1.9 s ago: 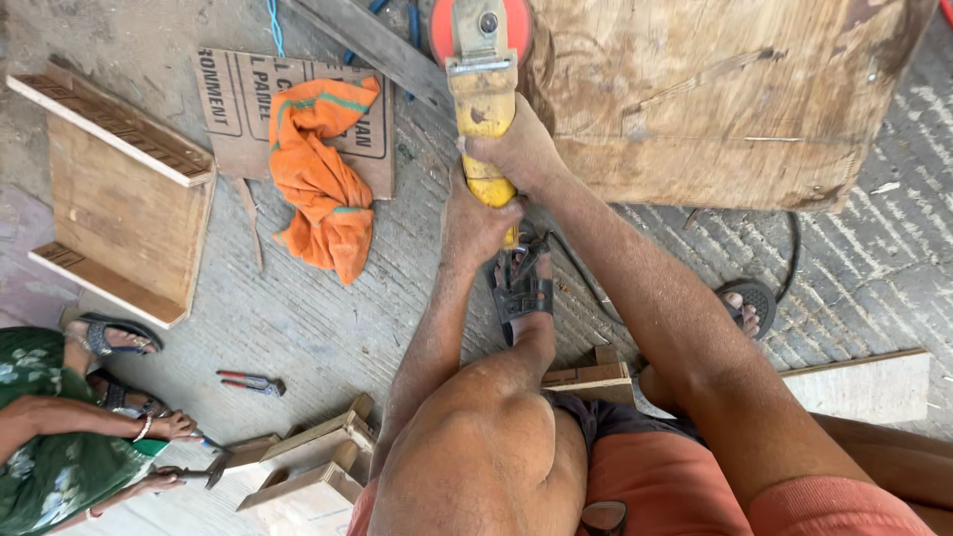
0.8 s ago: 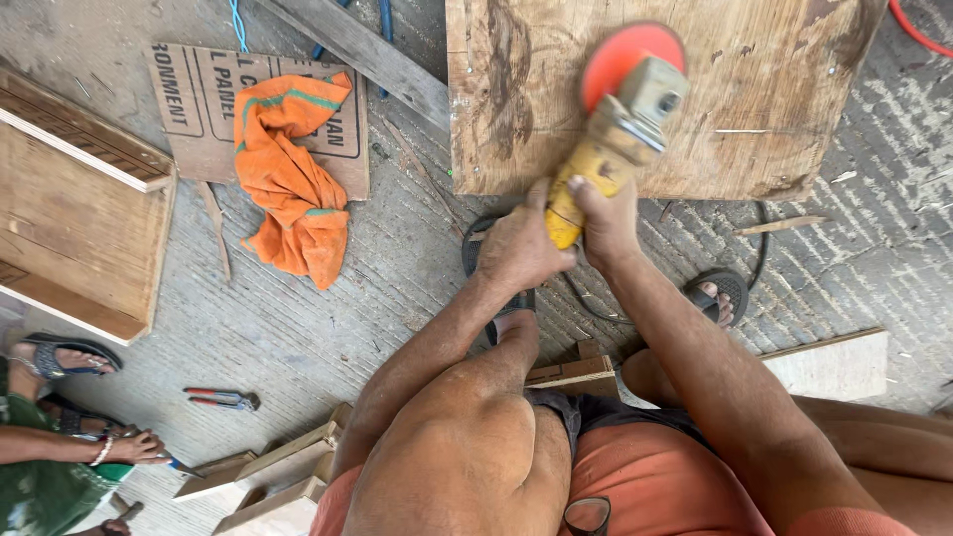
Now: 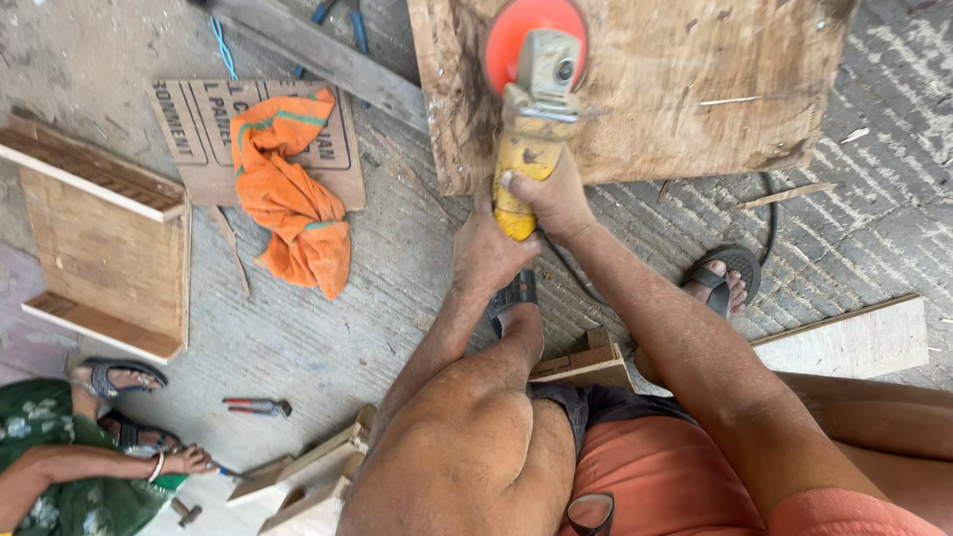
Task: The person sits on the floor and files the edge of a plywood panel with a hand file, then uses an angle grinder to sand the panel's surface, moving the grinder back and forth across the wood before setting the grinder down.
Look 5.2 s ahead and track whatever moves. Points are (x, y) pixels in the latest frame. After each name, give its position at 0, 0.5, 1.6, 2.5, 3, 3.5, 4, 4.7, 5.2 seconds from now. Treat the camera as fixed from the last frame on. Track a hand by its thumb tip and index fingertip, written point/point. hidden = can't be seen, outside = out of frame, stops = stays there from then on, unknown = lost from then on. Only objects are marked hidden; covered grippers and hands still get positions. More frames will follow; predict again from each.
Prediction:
yellow angle grinder with red disc: (532, 138) (517, 143) (515, 149) (520, 151) (515, 153) (528, 161) (531, 135) (487, 128) (556, 191)
left hand: (537, 239)/(484, 179) (533, 249)/(479, 190) (531, 254)/(473, 190) (538, 257)/(482, 191) (537, 254)/(484, 197) (545, 264)/(493, 199) (544, 245)/(501, 181) (525, 228)/(469, 170) (543, 289)/(510, 219)
right hand: (495, 170)/(511, 132) (488, 184)/(501, 147) (488, 186)/(504, 152) (493, 187)/(513, 155) (485, 188)/(509, 154) (501, 195)/(522, 163) (504, 167)/(520, 142) (466, 163)/(495, 130) (516, 220)/(544, 190)

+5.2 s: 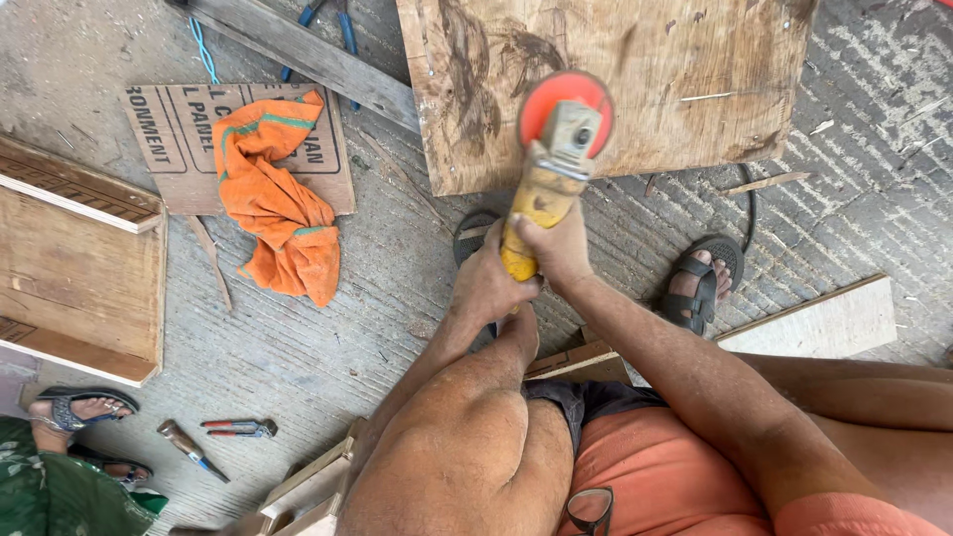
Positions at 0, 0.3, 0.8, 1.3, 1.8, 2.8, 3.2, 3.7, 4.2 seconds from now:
yellow angle grinder with red disc: (548, 188) (496, 195) (524, 199) (520, 163) (501, 195) (487, 168) (609, 139) (549, 88) (529, 54)
left hand: (539, 285)/(502, 218) (516, 292)/(472, 233) (527, 296)/(487, 235) (533, 268)/(480, 206) (519, 293)/(471, 228) (515, 268)/(464, 206) (584, 249)/(547, 177) (552, 204)/(510, 143) (555, 166)/(505, 108)
right hand: (511, 216)/(536, 187) (473, 231)/(497, 202) (493, 234)/(509, 203) (492, 202)/(510, 170) (479, 228)/(500, 196) (466, 201)/(488, 167) (577, 165)/(594, 136) (511, 117)/(517, 91) (497, 76)/(510, 53)

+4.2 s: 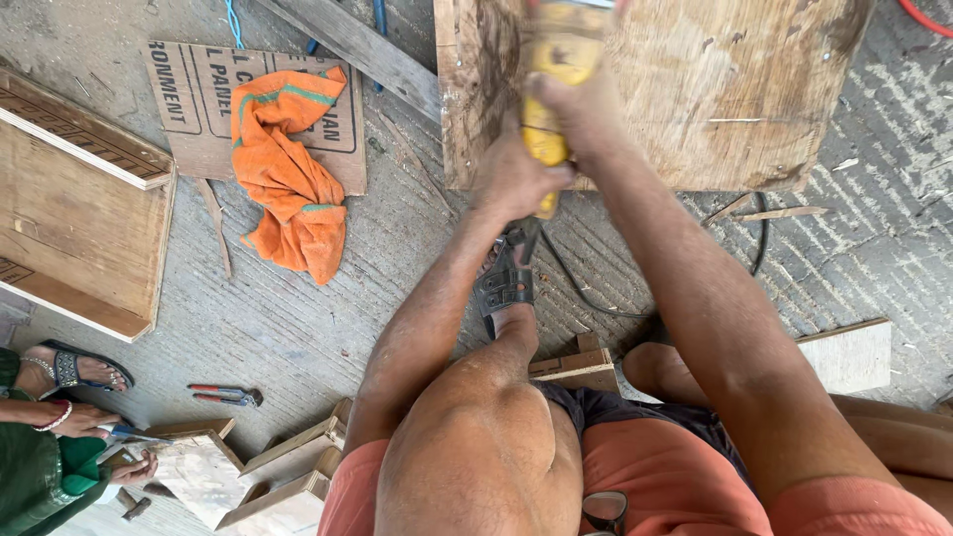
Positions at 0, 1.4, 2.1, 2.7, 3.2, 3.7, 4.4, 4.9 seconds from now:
yellow angle grinder with red disc: (561, 57) (559, 26) (548, 36) (583, 25) (580, 45) (490, 30) (699, 116) (671, 108)
left hand: (574, 174)/(530, 108) (572, 150)/(505, 77) (568, 158)/(516, 93) (590, 157)/(537, 94) (582, 167)/(533, 102) (533, 142)/(497, 103) (634, 222)/(609, 137) (626, 219)/(596, 157)
right hand: (526, 76)/(542, 54) (528, 49)/(539, 20) (517, 63)/(541, 31) (549, 52)/(572, 21) (542, 72)/(564, 46) (460, 67)/(497, 29) (656, 122)/(669, 98) (635, 119)/(646, 91)

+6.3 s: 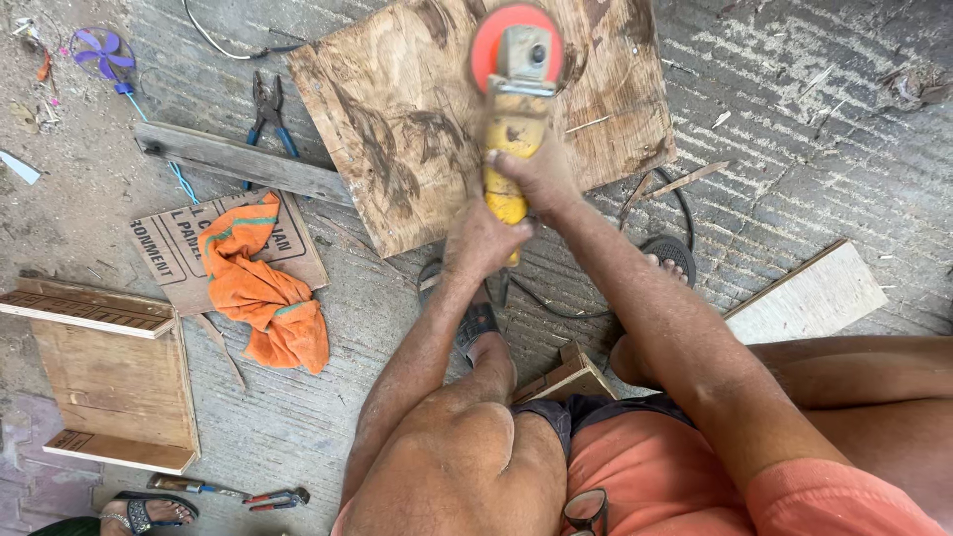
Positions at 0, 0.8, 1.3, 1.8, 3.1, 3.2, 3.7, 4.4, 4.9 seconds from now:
yellow angle grinder with red disc: (515, 128) (570, 160) (394, 209) (429, 177) (422, 172) (424, 153) (447, 243) (447, 180) (472, 276)
left hand: (530, 228)/(484, 174) (556, 257)/(520, 191) (457, 276)/(404, 247) (479, 267)/(425, 227) (455, 262)/(446, 236) (457, 238)/(451, 220) (473, 325)/(466, 305) (477, 256)/(470, 243) (496, 357)/(488, 335)
right hand: (490, 161)/(505, 130) (527, 176)/(538, 153) (385, 242)/(406, 202) (411, 214)/(422, 185) (397, 184)/(415, 179) (399, 158)/(428, 153) (421, 243)/(439, 239) (422, 178)/(450, 174) (445, 280)/(465, 269)

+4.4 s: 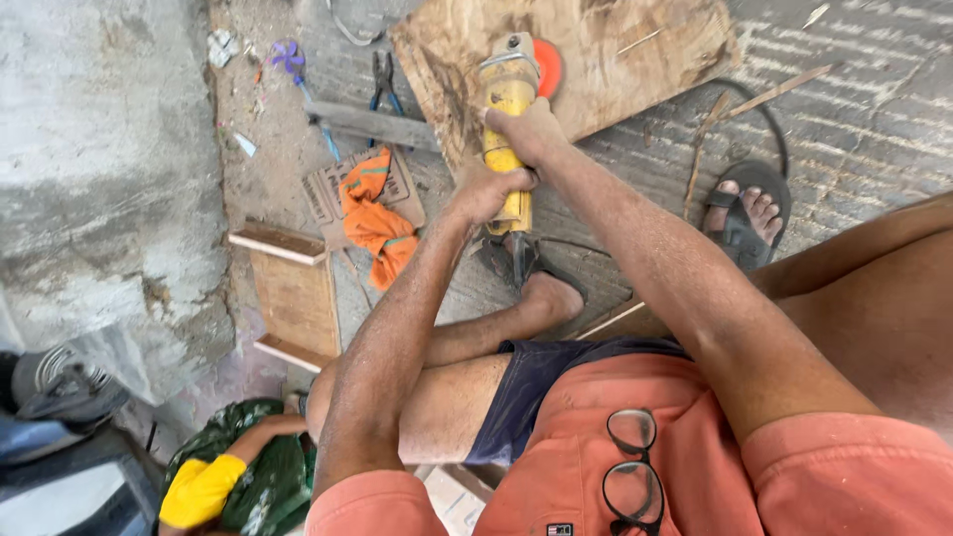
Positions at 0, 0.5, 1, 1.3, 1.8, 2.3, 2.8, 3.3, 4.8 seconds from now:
yellow angle grinder with red disc: (509, 113) (532, 202) (515, 101) (530, 166) (516, 107) (541, 197) (569, 139) (523, 144) (531, 101)
left hand: (532, 178)/(530, 171) (549, 273)/(547, 257) (537, 179)/(533, 168) (548, 239)/(544, 224) (541, 188)/(534, 174) (569, 264)/(540, 242) (606, 211)/(550, 180) (574, 195)/(515, 177) (589, 154)/(528, 145)
right hand: (488, 113)/(520, 114) (508, 204)/(532, 201) (495, 109)/(523, 107) (507, 168)/(525, 165) (498, 129)/(531, 118) (513, 204)/(541, 187) (533, 163)/(562, 136) (509, 172)/(534, 142) (501, 132)/(529, 94)

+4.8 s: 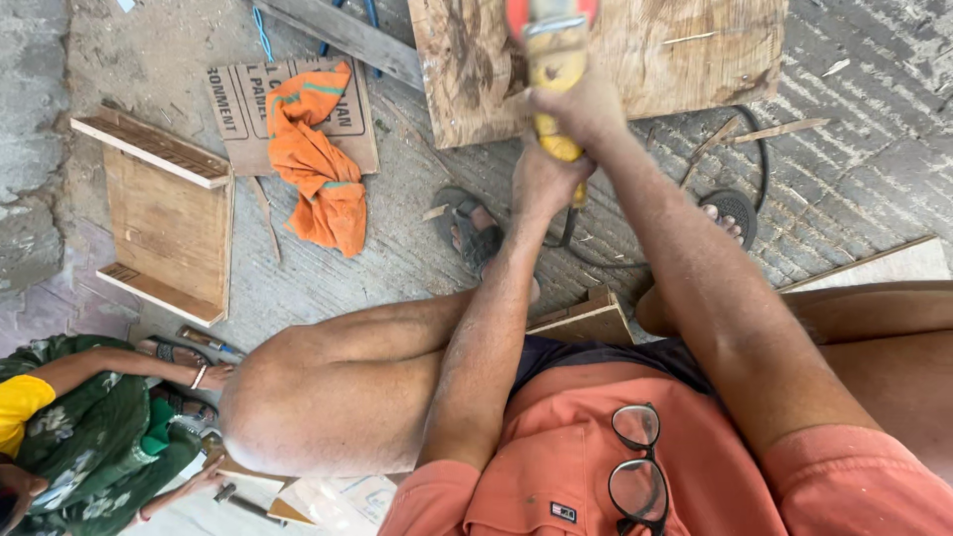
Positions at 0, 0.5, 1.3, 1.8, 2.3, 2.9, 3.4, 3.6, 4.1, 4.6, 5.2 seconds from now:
yellow angle grinder with red disc: (555, 67) (470, 127) (417, 120) (454, 118) (461, 113) (480, 108) (552, 80) (556, 63) (514, 130) (605, 133) (525, 144)
left hand: (605, 148)/(532, 115) (542, 168)/(504, 155) (470, 172)/(473, 154) (502, 171)/(502, 153) (509, 168)/(507, 150) (532, 170)/(523, 150) (592, 168)/(532, 126) (597, 155)/(531, 116) (573, 189)/(517, 164) (650, 212)/(598, 171) (597, 199)/(549, 171)
right hand: (514, 92)/(551, 57) (453, 159)/(493, 115) (573, 56)/outside unknown

